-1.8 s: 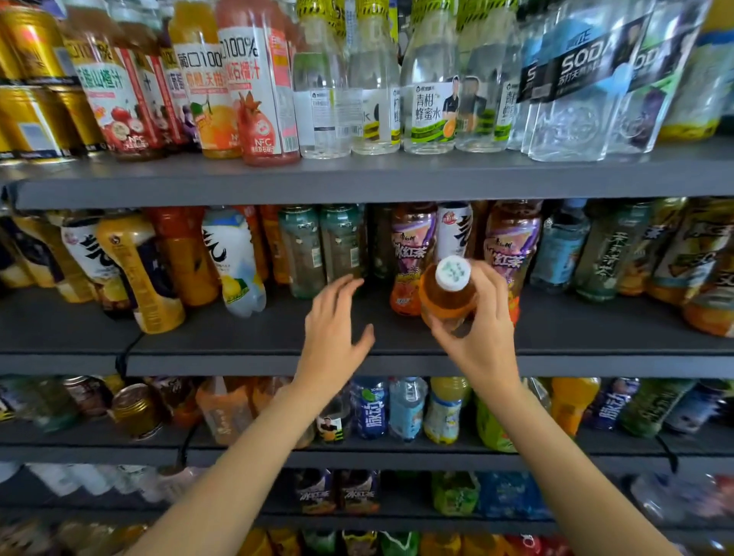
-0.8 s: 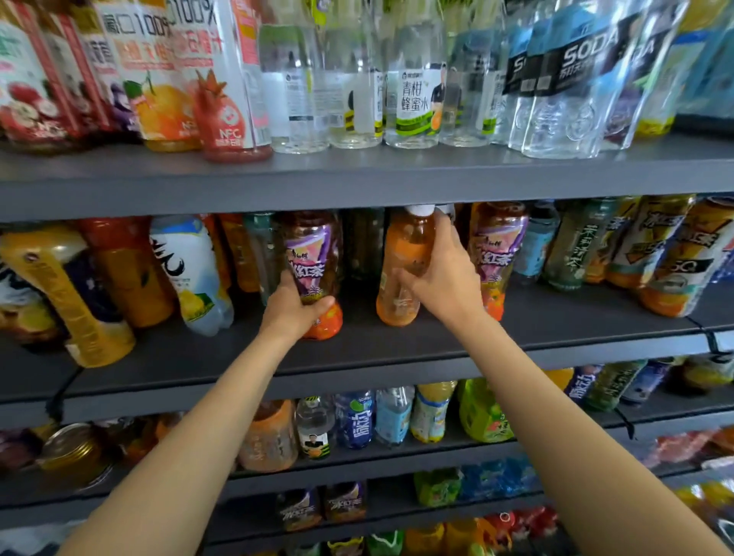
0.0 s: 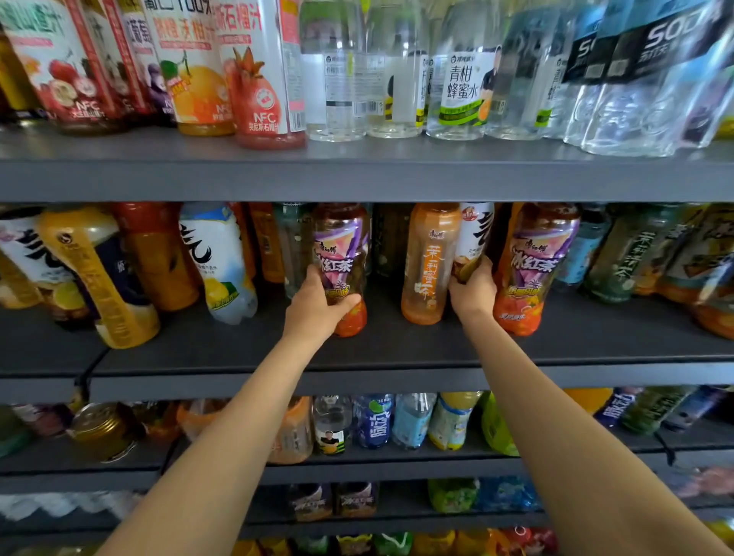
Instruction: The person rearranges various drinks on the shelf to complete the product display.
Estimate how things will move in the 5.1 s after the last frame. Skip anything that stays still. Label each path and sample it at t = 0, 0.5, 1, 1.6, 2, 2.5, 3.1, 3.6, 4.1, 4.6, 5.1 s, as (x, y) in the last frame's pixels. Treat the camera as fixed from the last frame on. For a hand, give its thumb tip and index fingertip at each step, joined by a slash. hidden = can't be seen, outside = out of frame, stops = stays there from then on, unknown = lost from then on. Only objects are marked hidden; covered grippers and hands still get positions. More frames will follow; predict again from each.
dark drink bottle with white label and black cap: (473, 238) (477, 257) (381, 356) outside (58, 496) (102, 438) (88, 411) (89, 416) stops
gold Red Bull can: (103, 431) (103, 431) (103, 431) (103, 431) (103, 431) (106, 420) outside outside outside outside outside
left hand: (359, 291)/(323, 261) (359, 290)/(323, 263) (314, 438)/(299, 368) outside (1, 503)/(12, 457) (106, 425)/(85, 409) outside outside outside outside outside
right hand: (451, 274)/(481, 254) (446, 297)/(490, 285) (348, 419)/(368, 358) outside (32, 527)/(99, 468) (84, 462)/(129, 419) (72, 434)/(118, 411) outside outside outside outside

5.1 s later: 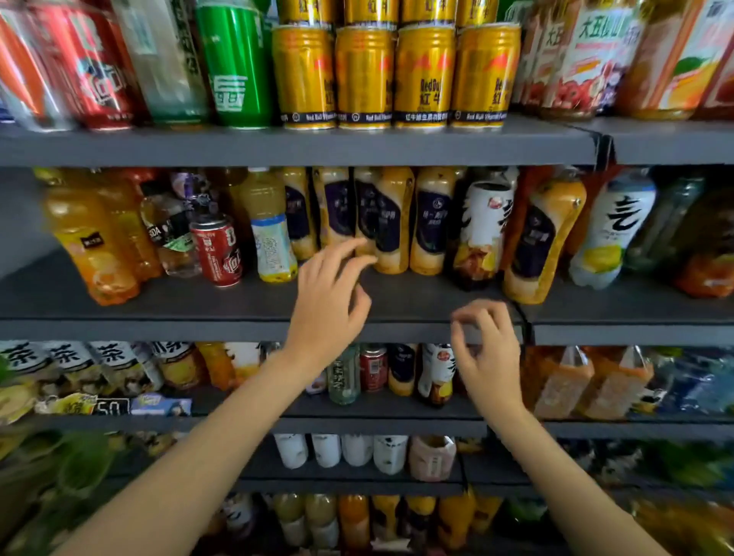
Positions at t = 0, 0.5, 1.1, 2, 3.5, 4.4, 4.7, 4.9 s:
green jasmine tea bottle: (345, 375) (345, 375) (344, 376) (727, 253) (695, 231) stops
left hand: (358, 281)/(369, 256) (314, 398)/(321, 384) (251, 420)/(259, 396) (557, 296)/(565, 256) (605, 309)/(596, 278) outside outside outside
right hand: (454, 319)/(452, 317) (378, 403)/(400, 389) (322, 387)/(353, 359) (691, 258)/(727, 227) (706, 284)/outside outside outside outside

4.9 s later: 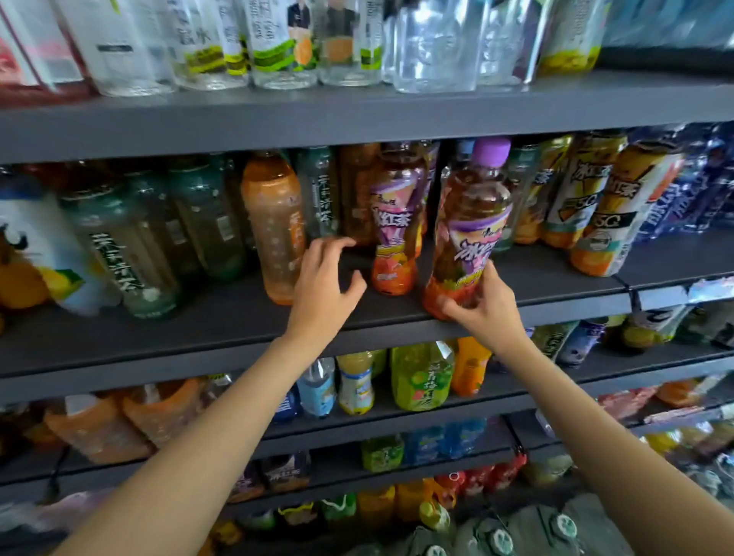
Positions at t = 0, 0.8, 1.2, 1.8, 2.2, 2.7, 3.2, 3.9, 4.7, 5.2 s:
purple-label iced tea bottle: (468, 235) (454, 193) (445, 195) (445, 195) (445, 195) (445, 195) (445, 195) (445, 195) hidden hidden
purple-label iced tea bottle: (396, 218) (348, 222) (341, 226) (351, 222) (357, 219) (362, 214) (431, 213) (443, 205) stops
orange juice bottle with yellow cap: (395, 199) (395, 199) (395, 193) (468, 217) (462, 216) (459, 216) (498, 224) (457, 255) outside outside
left hand: (358, 271)/(351, 243) (376, 269)/(331, 239) (368, 273)/(332, 241) (374, 267)/(336, 238) (379, 263)/(333, 241) (381, 264)/(338, 243) (440, 275)/(403, 244) (357, 316)/(354, 288) outside outside
right hand: (435, 299)/(456, 262) (420, 239)/(459, 222) (382, 224)/(417, 192) (442, 252)/(473, 224) (440, 248)/(457, 226) (435, 246)/(456, 226) (467, 258)/(495, 243) (417, 307)/(443, 262) outside outside

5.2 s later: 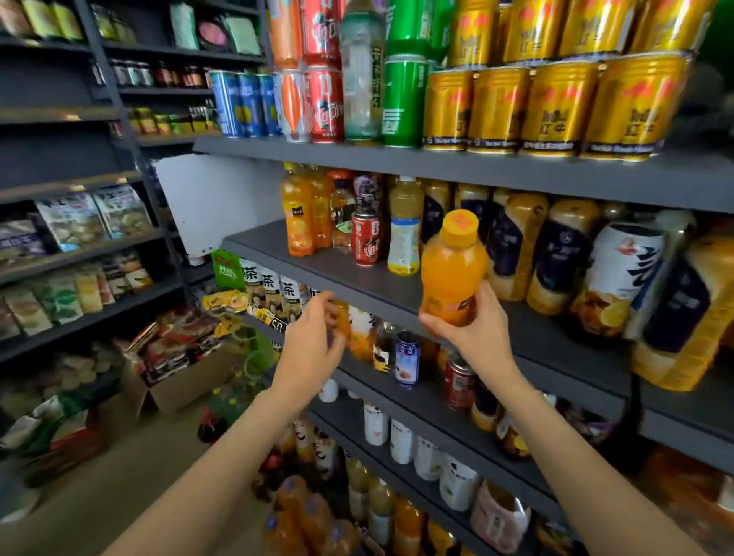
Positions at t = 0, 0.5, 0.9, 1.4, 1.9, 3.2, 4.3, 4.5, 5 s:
orange juice bottle with yellow cap: (453, 271) (322, 221) (319, 220) (296, 211) (296, 211) hidden hidden hidden hidden
orange juice bottle with yellow cap: (297, 212) (297, 212) (302, 213) (291, 212) (272, 200) hidden hidden hidden hidden
clear soda bottle with black and green label: (342, 216) (342, 216) (342, 216) (342, 216) (330, 227) hidden hidden hidden hidden
left hand: (337, 327)/(334, 294) (273, 263)/(267, 243) (304, 241)/(298, 227) (291, 240)/(286, 224) (270, 234)/(272, 218) unknown
right hand: (420, 317)/(449, 282) (305, 245)/(331, 231) (311, 248)/(335, 234) (304, 218)/(328, 208) (316, 216)/(340, 202) unknown

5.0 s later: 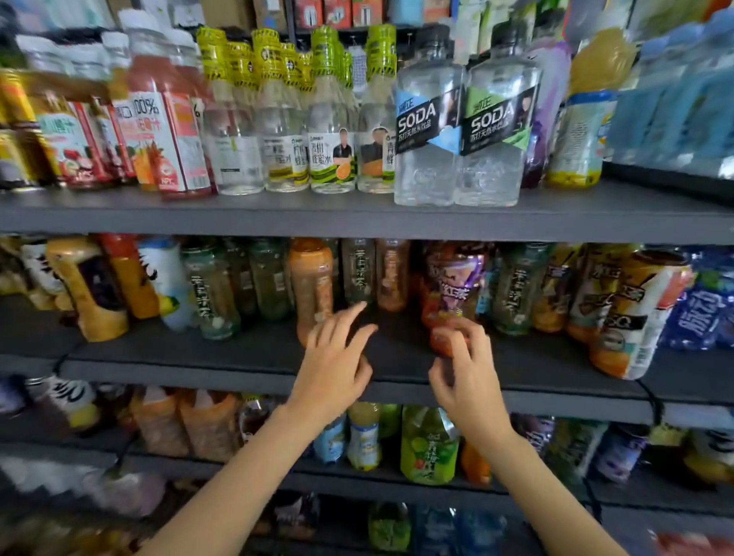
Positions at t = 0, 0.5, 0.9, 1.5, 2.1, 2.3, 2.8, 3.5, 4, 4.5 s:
amber tea bottle with white cap: (312, 287) (314, 289) (381, 274) (391, 279) stops
green jasmine tea bottle: (211, 289) (211, 289) (211, 289) (211, 289) (211, 289) (215, 279) (315, 272) (291, 276) stops
clear honey water bottle with yellow cap: (259, 429) (259, 429) (259, 429) (259, 429) (259, 429) (259, 429) (259, 429) (259, 429) (259, 421) (241, 444)
left hand: (360, 358)/(372, 328) (259, 380)/(273, 347) (261, 366)/(277, 344) (223, 376)/(239, 347) (184, 357)/(205, 340) (188, 357)/(208, 340) (187, 345)/(208, 339) (125, 392)/(155, 361) (115, 436)/(147, 412) (128, 450)/(160, 424)
right hand: (434, 356)/(434, 330) (295, 344)/(333, 308) (350, 312)/(395, 302) (276, 324)/(304, 306) (235, 329)/(273, 306) (202, 323)/(236, 306) (296, 304)/(332, 298) (181, 372)/(182, 362) (229, 410)/(263, 390) (214, 444)/(235, 427)

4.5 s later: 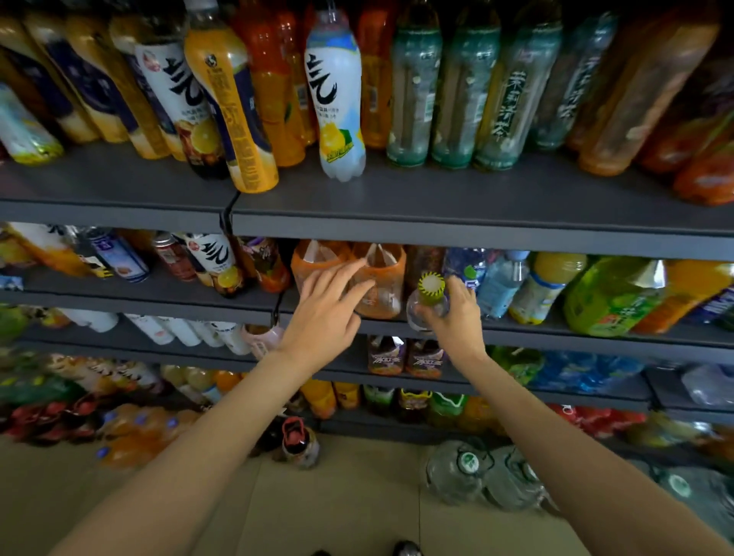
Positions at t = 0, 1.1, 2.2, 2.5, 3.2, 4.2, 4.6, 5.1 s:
clear honey water bottle with yellow cap: (428, 302) outside outside outside outside hidden hidden hidden
blue and white almond drink can: (117, 253) (117, 253) (117, 253) (117, 253) (117, 253) (117, 253) (102, 249) outside
left hand: (353, 307)/(366, 282) outside (417, 22)/outside (255, 66)/outside (221, 72)/outside outside outside outside
right hand: (419, 301)/(434, 285) outside outside outside outside (69, 288)/(83, 246) (73, 258)/(88, 232) outside

